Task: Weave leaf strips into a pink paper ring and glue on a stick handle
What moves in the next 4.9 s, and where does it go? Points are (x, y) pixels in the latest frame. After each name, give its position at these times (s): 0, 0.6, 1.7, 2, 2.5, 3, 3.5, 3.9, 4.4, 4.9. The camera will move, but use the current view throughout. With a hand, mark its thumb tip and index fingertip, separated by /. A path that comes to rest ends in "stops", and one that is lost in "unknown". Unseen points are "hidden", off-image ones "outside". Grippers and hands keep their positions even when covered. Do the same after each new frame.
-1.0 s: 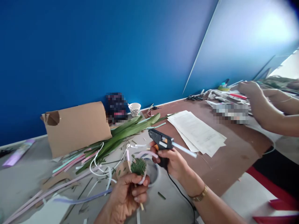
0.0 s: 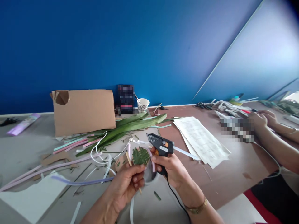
black hot glue gun: (162, 146) (160, 148) (160, 147) (161, 144) (164, 145) (174, 140) (173, 140) (171, 148) (180, 150) (171, 158)
pink paper ring with woven leaf strips: (141, 157) (140, 159) (136, 158) (140, 160) (148, 159) (157, 146) (158, 152) (167, 166) (167, 168) (158, 176)
short wooden stick: (132, 169) (133, 169) (129, 167) (132, 168) (134, 172) (143, 172) (135, 163) (136, 160) (141, 166) (143, 169)
left hand: (147, 168)/(139, 167) (147, 168)/(143, 166) (146, 165)/(140, 164) (149, 170)/(143, 169) (152, 170)/(149, 169) (147, 161)/(151, 168) (140, 156)/(142, 159) (142, 159)/(143, 160) (150, 165)/(151, 165) (154, 175)/(150, 177)
right hand: (151, 157)/(152, 153) (147, 157)/(151, 152) (150, 152)/(151, 151) (156, 149)/(153, 149) (154, 153)/(155, 149) (162, 144)/(165, 143) (163, 147)/(163, 145) (171, 159)/(170, 157) (173, 161)/(172, 155) (164, 170)/(164, 161)

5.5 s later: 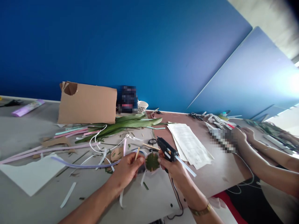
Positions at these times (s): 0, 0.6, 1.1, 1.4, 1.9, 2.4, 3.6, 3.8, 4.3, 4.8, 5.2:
black hot glue gun: (166, 150) (167, 152) (192, 156) (188, 164) (163, 150) (174, 150) (183, 160) (190, 162) (178, 146) (169, 137) (172, 139)
pink paper ring with woven leaf strips: (152, 162) (159, 163) (160, 165) stops
short wooden stick: (136, 156) (136, 155) (132, 153) (123, 146) (119, 157) hidden (111, 173) (114, 167) (117, 168) (113, 174) (110, 168)
white tape strip: (121, 197) (121, 197) (121, 197) (121, 197) (121, 197) (121, 197) (116, 191) (117, 186) (115, 185) (112, 187) (118, 175)
long lavender paper strip: (91, 167) (91, 167) (91, 167) (91, 167) (91, 167) (66, 161) (92, 160) stops
left hand: (146, 158)/(144, 162) (145, 158)/(142, 161) (140, 151)/(139, 157) (132, 143)/(132, 145) (116, 162)/(118, 163) (105, 149)/(107, 152) (120, 173)/(113, 181) (120, 172)/(119, 168) (125, 172)/(122, 176) (121, 181)/(118, 179) (118, 174)/(119, 172)
right hand: (158, 158)/(159, 154) (165, 159)/(166, 157) (182, 161)/(177, 158) (182, 173)/(173, 168) (159, 162)/(154, 160) (170, 160)/(164, 157) (179, 171)/(172, 168) (185, 171)/(180, 169) (177, 153)/(177, 148) (173, 141)/(169, 134) (130, 167)/(120, 165)

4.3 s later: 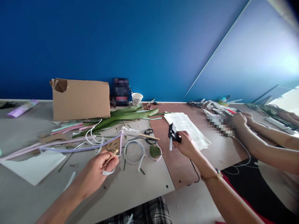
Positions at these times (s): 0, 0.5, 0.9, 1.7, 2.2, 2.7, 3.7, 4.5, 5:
black hot glue gun: (173, 134) (164, 127) stops
short wooden stick: (111, 157) (108, 163) (104, 158) (82, 157) (83, 157) (88, 161) hidden hidden (92, 135)
white tape roll: (134, 152) (134, 152) (134, 152) (134, 152) (134, 152) (134, 152) hidden (127, 143) (124, 144)
white tape strip: (109, 172) (100, 175) (107, 163) (101, 157) (95, 156) (100, 157) hidden (116, 143) (95, 135)
left hand: (119, 160)/(117, 164) (115, 168)/(114, 167) (111, 163)/(114, 161) (95, 155)/(91, 163) (97, 154)/(91, 162) (100, 158)/(95, 167) unknown
right hand: (172, 141)/(173, 135) (168, 130)/(165, 123) (124, 156)/(114, 155) (117, 160)/(111, 157) (108, 157)/(99, 160) (107, 161)/(104, 164) (107, 162)/(109, 136) (139, 138)/(134, 137) (129, 136)/(129, 136)

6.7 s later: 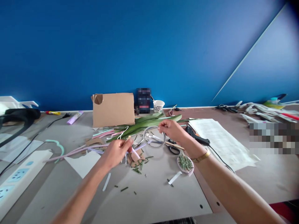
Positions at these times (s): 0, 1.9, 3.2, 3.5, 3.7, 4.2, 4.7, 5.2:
short wooden stick: hidden (135, 149) (140, 139) (137, 140) (135, 137) (134, 138) (134, 138) (140, 139)
white tape roll: (154, 137) (159, 115) stops
white tape strip: hidden (144, 150) (144, 144) (152, 141) (148, 136) (145, 146) (152, 137) (146, 153)
left hand: (134, 140)/(130, 153) (143, 145)/(143, 151) (144, 140)/(145, 136) (135, 135)/(142, 132) (141, 137)/(142, 136) (144, 137)/(141, 142) (145, 140)/(139, 134) (150, 148)/(147, 135)

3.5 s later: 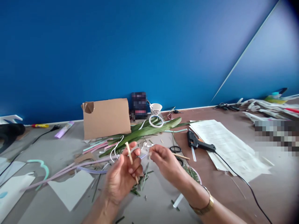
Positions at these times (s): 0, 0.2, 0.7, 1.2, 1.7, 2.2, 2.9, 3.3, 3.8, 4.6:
short wooden stick: (131, 159) (129, 155) (127, 156) (127, 156) (134, 158) (136, 162) (136, 164) (131, 160) (130, 158) (132, 168)
white tape strip: (149, 157) (144, 152) (141, 164) (149, 154) (142, 177) (144, 189) (145, 191) (143, 181) (142, 177) (144, 180)
left hand: (128, 154)/(137, 147) (136, 154)/(137, 152) (139, 154)/(137, 159) (140, 159)/(134, 150) (146, 172)/(143, 151) (146, 184)/(146, 154) (148, 188)/(145, 157) (143, 177)/(141, 154) (141, 169)/(136, 151) (140, 175)/(136, 154)
right hand: (148, 153)/(150, 160) (149, 151)/(149, 156) (146, 158)/(145, 164) (152, 153)/(150, 155) (142, 171)/(141, 175) (145, 180)/(141, 183) (150, 180)/(143, 186) (147, 174)/(145, 181) (149, 172)/(146, 178) (150, 179)/(148, 183)

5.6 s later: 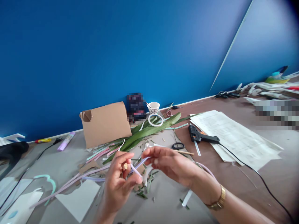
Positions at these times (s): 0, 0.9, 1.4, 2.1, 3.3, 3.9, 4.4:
short wooden stick: (125, 167) (133, 161) (136, 162) (144, 164) (143, 167) (151, 195) (160, 208)
white tape strip: (148, 171) (153, 182) (154, 158) (149, 161) (148, 163) (154, 172) (161, 182)
left hand: (139, 176)/(133, 156) (144, 173)/(138, 153) (146, 169)/(145, 156) (147, 163)/(153, 162) (143, 163)/(150, 175) (151, 188)/(161, 211) (161, 193)/(175, 220)
right hand: (155, 163)/(148, 156) (149, 177)/(149, 175) (158, 161)/(159, 163) (153, 159)/(152, 164) (150, 163)/(148, 159) (151, 185)/(153, 180) (168, 194)/(157, 189)

